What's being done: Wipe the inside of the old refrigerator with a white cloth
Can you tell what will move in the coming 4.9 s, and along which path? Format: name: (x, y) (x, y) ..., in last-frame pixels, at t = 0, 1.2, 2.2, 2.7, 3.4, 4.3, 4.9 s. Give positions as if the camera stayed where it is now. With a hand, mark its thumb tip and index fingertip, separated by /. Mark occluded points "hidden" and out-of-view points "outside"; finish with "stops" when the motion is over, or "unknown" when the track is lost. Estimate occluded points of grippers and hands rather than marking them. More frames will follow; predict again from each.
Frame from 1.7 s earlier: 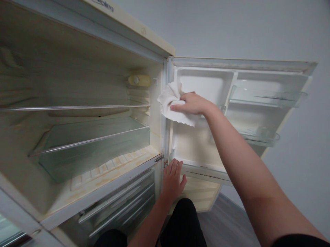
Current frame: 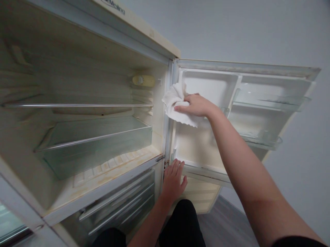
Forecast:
right hand: (176, 109)/(183, 107) (175, 110)/(182, 109) (175, 110)/(182, 108) (175, 110)/(182, 108) (175, 110)/(183, 108) (175, 110)/(182, 108) (176, 101)/(183, 109)

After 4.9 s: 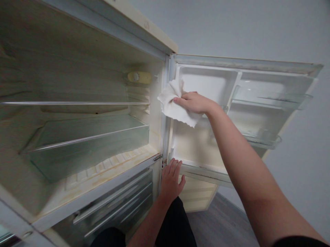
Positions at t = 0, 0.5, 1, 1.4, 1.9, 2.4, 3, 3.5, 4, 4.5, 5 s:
white cleaning cloth: (176, 104) (178, 104) (180, 107) (200, 109) (196, 109) (181, 102) (202, 109) (200, 99) (184, 106) (213, 116) (210, 115)
right hand: (173, 99)/(180, 107) (176, 99)/(181, 106) (176, 102)/(177, 102) (193, 103)/(193, 105) (188, 101)/(191, 107) (181, 93)/(189, 94) (197, 97)/(203, 100) (194, 110)/(193, 107) (172, 115)/(170, 114) (218, 119)/(213, 116) (214, 115)/(211, 115)

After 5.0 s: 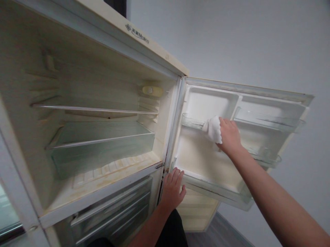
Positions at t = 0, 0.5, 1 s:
white cleaning cloth: (213, 129) (217, 122) (204, 81)
right hand: (217, 130)/(215, 129) (213, 122)/(211, 120) (201, 92)/(201, 70)

